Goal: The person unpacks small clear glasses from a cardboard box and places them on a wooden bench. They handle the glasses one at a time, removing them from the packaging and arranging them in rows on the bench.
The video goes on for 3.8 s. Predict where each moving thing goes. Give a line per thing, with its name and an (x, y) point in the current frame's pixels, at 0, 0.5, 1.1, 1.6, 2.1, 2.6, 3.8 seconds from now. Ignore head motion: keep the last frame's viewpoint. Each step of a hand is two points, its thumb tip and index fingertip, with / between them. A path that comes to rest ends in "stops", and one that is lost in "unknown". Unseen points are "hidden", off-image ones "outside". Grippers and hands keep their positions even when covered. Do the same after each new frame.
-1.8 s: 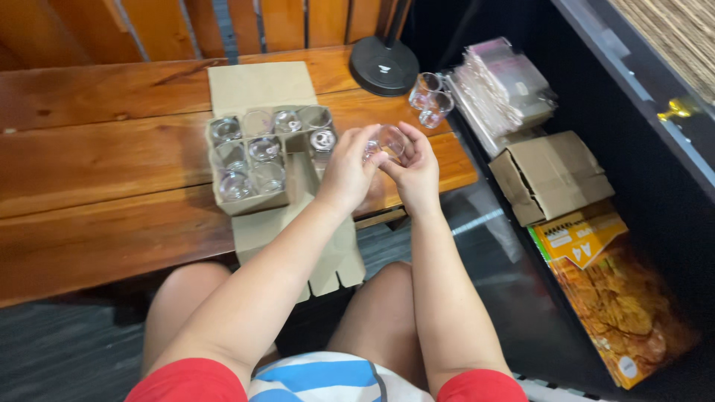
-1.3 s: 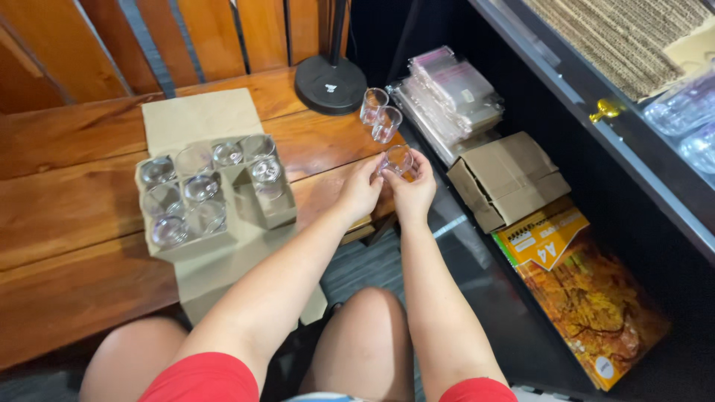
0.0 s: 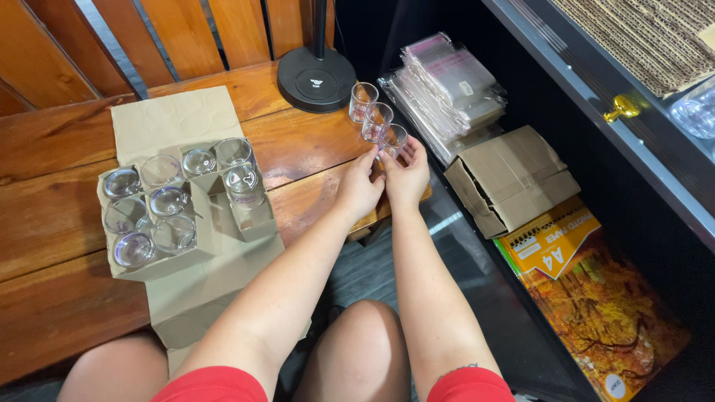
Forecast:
small clear glass: (242, 183) (242, 183) (242, 183) (241, 176) (242, 174) (245, 170) (378, 168)
left hand: (385, 178)/(377, 146) (378, 199)/(376, 167) (296, 211)/(295, 175) (234, 199)/(226, 174) (231, 193)/(224, 170) (226, 179)/(228, 169) (390, 176)/(370, 159)
right hand: (378, 152)/(407, 136) (394, 172)/(408, 162) (299, 175)/(296, 164) (247, 195)/(249, 163) (244, 191)/(252, 163) (233, 189)/(251, 160) (375, 188)/(396, 164)

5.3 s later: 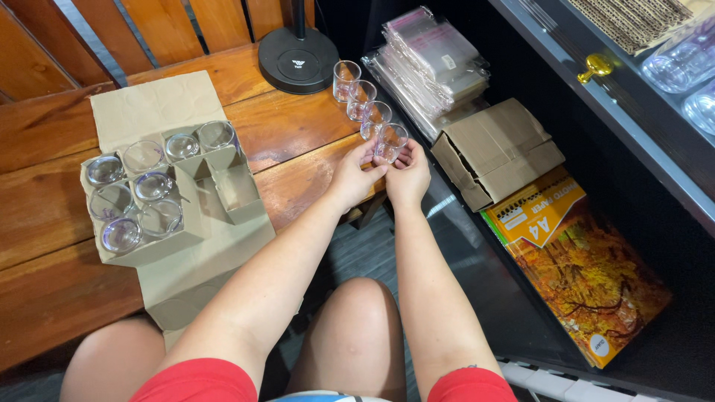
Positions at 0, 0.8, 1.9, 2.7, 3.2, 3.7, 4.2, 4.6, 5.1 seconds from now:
small clear glass: (161, 219) (161, 219) (135, 223) (142, 216) (140, 188) (263, 146) (323, 135) (316, 115) (310, 91)
left hand: (389, 168)/(375, 139) (381, 182)/(365, 159) (136, 237)/(123, 208) (152, 236)/(136, 206) (154, 213)/(130, 169) (265, 162)/(248, 126) (324, 141)/(309, 126) (317, 117)/(304, 106) (319, 107)/(302, 98)
right hand: (373, 156)/(400, 139) (393, 166)/(438, 145) (157, 228)/(151, 201) (152, 238)/(153, 198) (155, 211)/(157, 163) (264, 170)/(285, 128) (318, 144)/(338, 120) (312, 118)/(333, 105) (312, 110)/(326, 93)

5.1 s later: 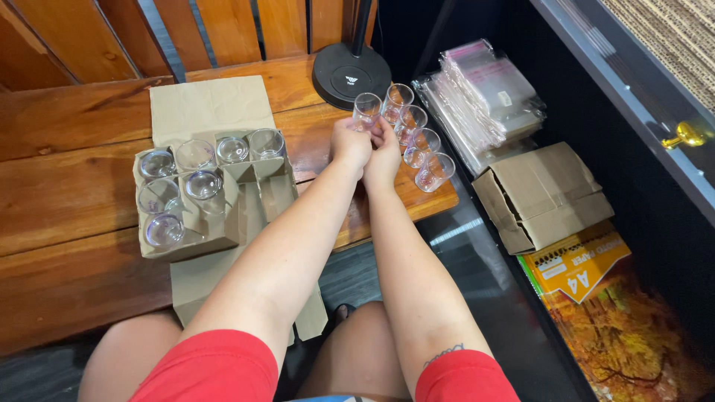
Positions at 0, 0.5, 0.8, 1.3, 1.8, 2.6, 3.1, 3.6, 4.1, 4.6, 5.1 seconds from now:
small clear glass: (203, 185) (203, 185) (203, 185) (203, 185) (206, 183) (211, 180) (211, 183) (220, 158) (316, 146) (371, 163) (369, 148)
left hand: (372, 128)/(356, 117) (378, 133)/(360, 118) (377, 136)/(361, 117) (368, 153)/(359, 132) (232, 190)/(234, 165) (208, 208)/(193, 179) (199, 204)/(191, 178) (200, 169)/(193, 143) (320, 165)/(305, 143) (377, 182)/(359, 151) (378, 162)/(357, 147)
right hand: (366, 131)/(382, 116) (373, 131)/(372, 121) (373, 133)/(372, 120) (352, 148)/(349, 137) (235, 181)/(240, 170) (211, 208)/(202, 171) (200, 209)/(200, 167) (207, 186)/(223, 136) (304, 174)/(341, 149) (366, 181)/(381, 160) (359, 164)/(385, 147)

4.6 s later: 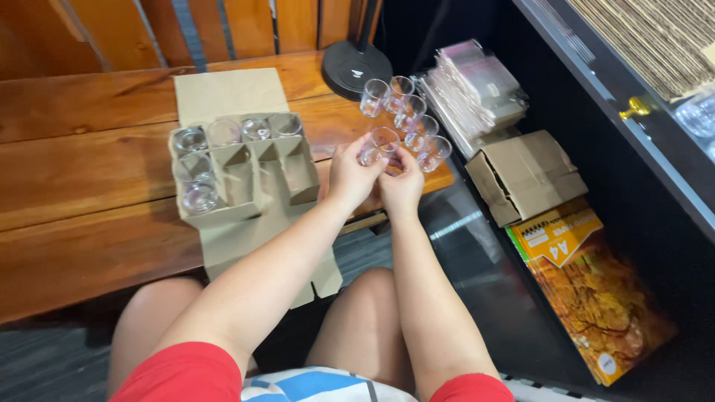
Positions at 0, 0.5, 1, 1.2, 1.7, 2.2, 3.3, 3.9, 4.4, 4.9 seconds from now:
small clear glass: (379, 146) (375, 136) (381, 123) (383, 121) (387, 118) stops
small clear glass: (225, 132) (225, 132) (225, 132) (225, 132) (225, 132) (225, 132) (220, 126) (222, 127) (220, 119) (226, 78)
left hand: (385, 162)/(369, 134) (384, 146)/(365, 133) (385, 135)/(369, 121) (387, 136)/(369, 126) (386, 137)/(375, 127) (383, 139)/(380, 134) (221, 131)/(216, 113) (215, 138)/(214, 117) (214, 127)/(211, 103) (219, 85)/(206, 56)
right hand: (376, 161)/(389, 143) (368, 148)/(390, 133) (376, 136)/(398, 126) (383, 134)/(396, 125) (384, 135)/(388, 130) (382, 138)/(382, 135) (238, 132)/(235, 106) (238, 142)/(235, 117) (232, 131)/(231, 107) (238, 91)/(244, 55)

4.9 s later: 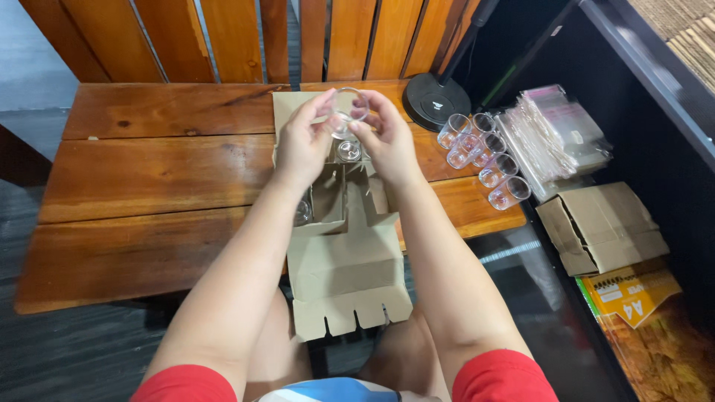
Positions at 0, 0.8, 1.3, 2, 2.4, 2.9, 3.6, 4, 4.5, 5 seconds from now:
small clear glass: (345, 112) (475, 180) (468, 178) (474, 169) stops
left hand: (337, 117)/(331, 90) (463, 186)/(462, 170) (460, 178)/(459, 169) (466, 183)/(460, 177) (467, 187)/(463, 179) (463, 189)/(459, 182) (453, 182)/(455, 179) (400, 143)/(401, 140) (367, 155)/(369, 138) (370, 157)/(365, 138)
right hand: (351, 123)/(363, 91) (464, 195)/(495, 172) (464, 188)/(490, 174) (460, 191)/(475, 184) (468, 186)/(475, 185) (467, 190)/(468, 198) (453, 182)/(453, 184) (395, 149)/(403, 146) (376, 160)/(386, 142) (371, 161)/(384, 139)

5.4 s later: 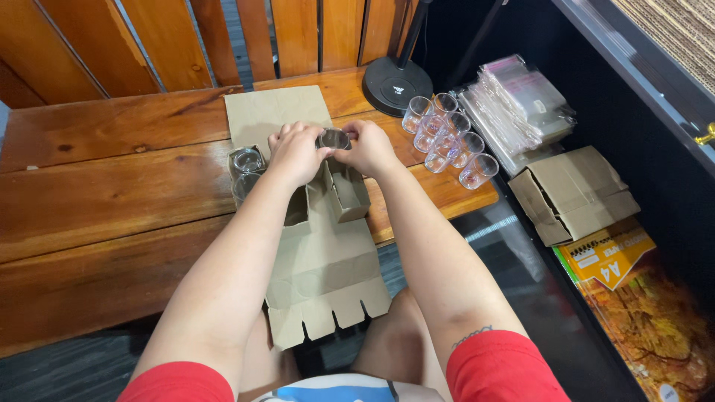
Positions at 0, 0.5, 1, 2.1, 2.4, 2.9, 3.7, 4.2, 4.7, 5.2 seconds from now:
small clear glass: (333, 141) (350, 117) (430, 177) (451, 176) stops
left hand: (328, 150)/(322, 133) (347, 126)/(338, 99) (432, 184)/(418, 163) (453, 193)/(438, 177) (454, 194)/(439, 175) (454, 200)/(436, 177) (438, 214)/(446, 200) (382, 175)/(391, 170) (287, 155)/(296, 149) (286, 151)/(296, 148)
right hand: (331, 156)/(342, 133) (350, 139)/(366, 95) (423, 192)/(449, 167) (447, 186)/(470, 181) (448, 185)/(467, 183) (452, 189)/(467, 187) (446, 203)/(449, 202) (382, 166)/(387, 163) (301, 152)/(306, 146) (299, 155)/(301, 145)

